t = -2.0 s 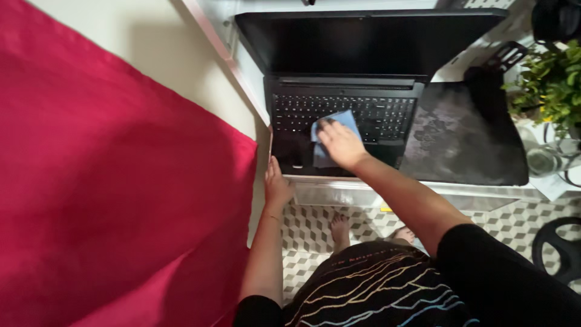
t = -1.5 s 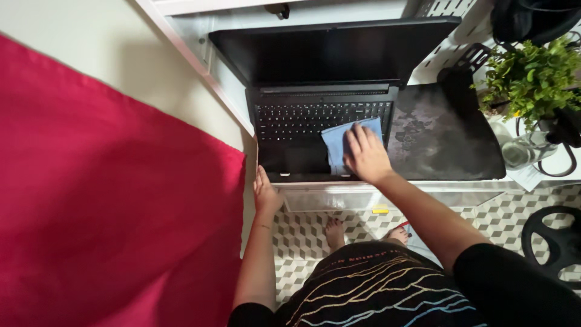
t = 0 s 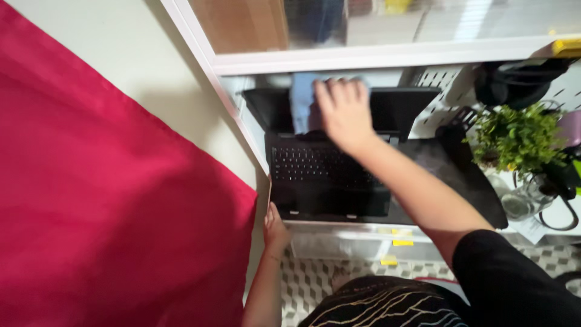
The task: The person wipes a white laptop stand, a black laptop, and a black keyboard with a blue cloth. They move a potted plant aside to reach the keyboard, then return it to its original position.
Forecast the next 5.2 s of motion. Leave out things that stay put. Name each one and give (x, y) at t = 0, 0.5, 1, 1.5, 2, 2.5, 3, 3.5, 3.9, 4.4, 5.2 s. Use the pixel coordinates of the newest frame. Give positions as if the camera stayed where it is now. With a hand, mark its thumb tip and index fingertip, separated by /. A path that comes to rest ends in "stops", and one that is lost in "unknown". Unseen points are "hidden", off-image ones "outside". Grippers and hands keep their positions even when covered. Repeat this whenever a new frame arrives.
blue cloth: (313, 102) (274, 106) (396, 114) (326, 102) (343, 122) (306, 109) (315, 132) (321, 141) (338, 150) (315, 151) (382, 150)
left hand: (292, 227)/(269, 203) (291, 195)/(267, 179) (301, 134)/(279, 94) (267, 136)/(255, 96) (273, 134)/(267, 93) (273, 133)/(265, 94) (274, 135)/(264, 97) (275, 137)/(267, 98) (279, 137)/(272, 98) (280, 136)/(274, 97) (279, 133)/(278, 93)
right hand: (327, 99)/(319, 78) (290, 107)/(277, 84) (416, 116)/(402, 89) (327, 124)/(308, 112) (343, 135)/(319, 128) (307, 129)/(285, 116) (308, 154)/(296, 141) (303, 154)/(291, 137) (326, 158)/(318, 139) (302, 159)/(297, 139) (373, 160)/(369, 140)

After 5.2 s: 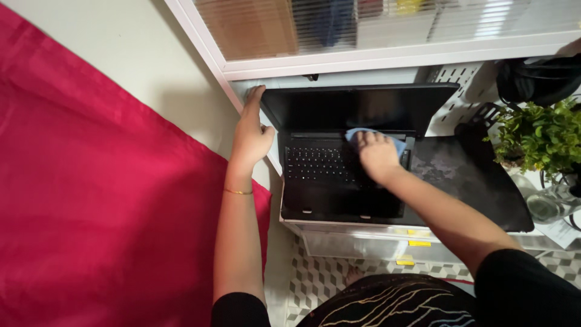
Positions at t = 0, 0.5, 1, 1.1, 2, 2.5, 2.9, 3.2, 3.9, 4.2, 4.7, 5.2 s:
blue cloth: (375, 141) (406, 139) (452, 138) (464, 133) (510, 168) (510, 207) (508, 231) (533, 247) outside outside outside outside
left hand: (264, 125)/(261, 85) (265, 124)/(262, 84) (269, 121)/(265, 81) (271, 121)/(268, 81) (327, 138)/(306, 100) (418, 219)/(424, 203) (467, 244)/(454, 223) (484, 250)/(471, 234) outside outside (570, 255)/(554, 241) (525, 226)/(511, 219)
right hand: (366, 151)/(362, 131) (397, 148)/(394, 131) (431, 144)/(430, 124) (444, 138)/(446, 112) (506, 174)/(517, 151) (502, 212)/(501, 198) (503, 232)/(500, 225) (534, 247)/(531, 241) outside outside outside outside

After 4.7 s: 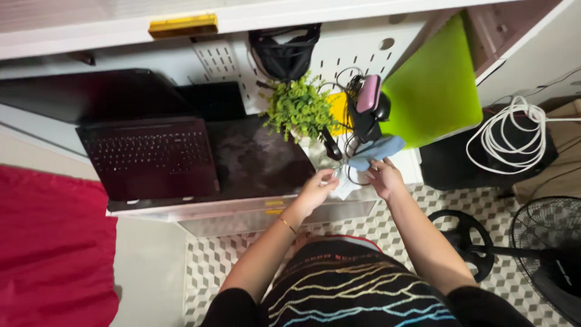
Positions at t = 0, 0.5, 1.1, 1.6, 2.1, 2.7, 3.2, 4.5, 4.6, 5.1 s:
blue cloth: (375, 153) (368, 161) (375, 155) (373, 141) stops
green potted plant: (300, 109) (300, 109) (300, 109) (300, 97) (304, 98) (316, 102) (321, 108) (323, 102) stops
clear spray bottle with black trigger: (330, 159) (330, 159) (330, 159) (330, 145) (375, 133) (405, 141) (399, 136) (392, 137) stops
small purple slotted stand: (278, 65) (278, 65) (278, 65) (278, 65) (278, 65) (278, 65) (278, 65) (279, 91) (273, 90) (251, 87)
left hand: (337, 184)/(332, 173) (310, 168)/(307, 162) (303, 159)/(294, 149) (307, 130)/(300, 119) (302, 126)/(295, 118) (307, 128)/(301, 125) (316, 142)/(311, 133) (276, 93)/(273, 93) (271, 93)/(270, 91) (244, 102)/(243, 103)
right hand: (374, 164)/(378, 157) (369, 166)/(372, 162) (382, 156)/(395, 152) (329, 151)/(338, 138) (385, 144)/(388, 139) (409, 144)/(414, 141) (408, 153)/(425, 145) (355, 133)/(358, 126) (356, 134)/(360, 127) (372, 146)/(373, 141)

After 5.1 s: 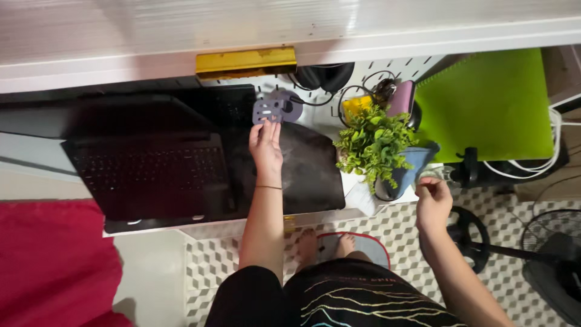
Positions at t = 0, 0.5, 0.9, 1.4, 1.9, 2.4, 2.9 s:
small purple slotted stand: (278, 108) (288, 141) (295, 152) (287, 135) (286, 132) (284, 139) (286, 145)
left hand: (266, 124)/(264, 125) (278, 135)/(278, 130) (291, 141)/(290, 137) (295, 156)/(270, 136) (293, 154)/(267, 135) (289, 157)/(265, 142) (327, 197)/(306, 176)
right hand: (420, 187)/(422, 181) (386, 204)/(385, 203) (311, 163)/(314, 154) (297, 128)/(295, 126) (295, 127)/(294, 127) (298, 152)/(309, 135) (416, 180)/(420, 172)

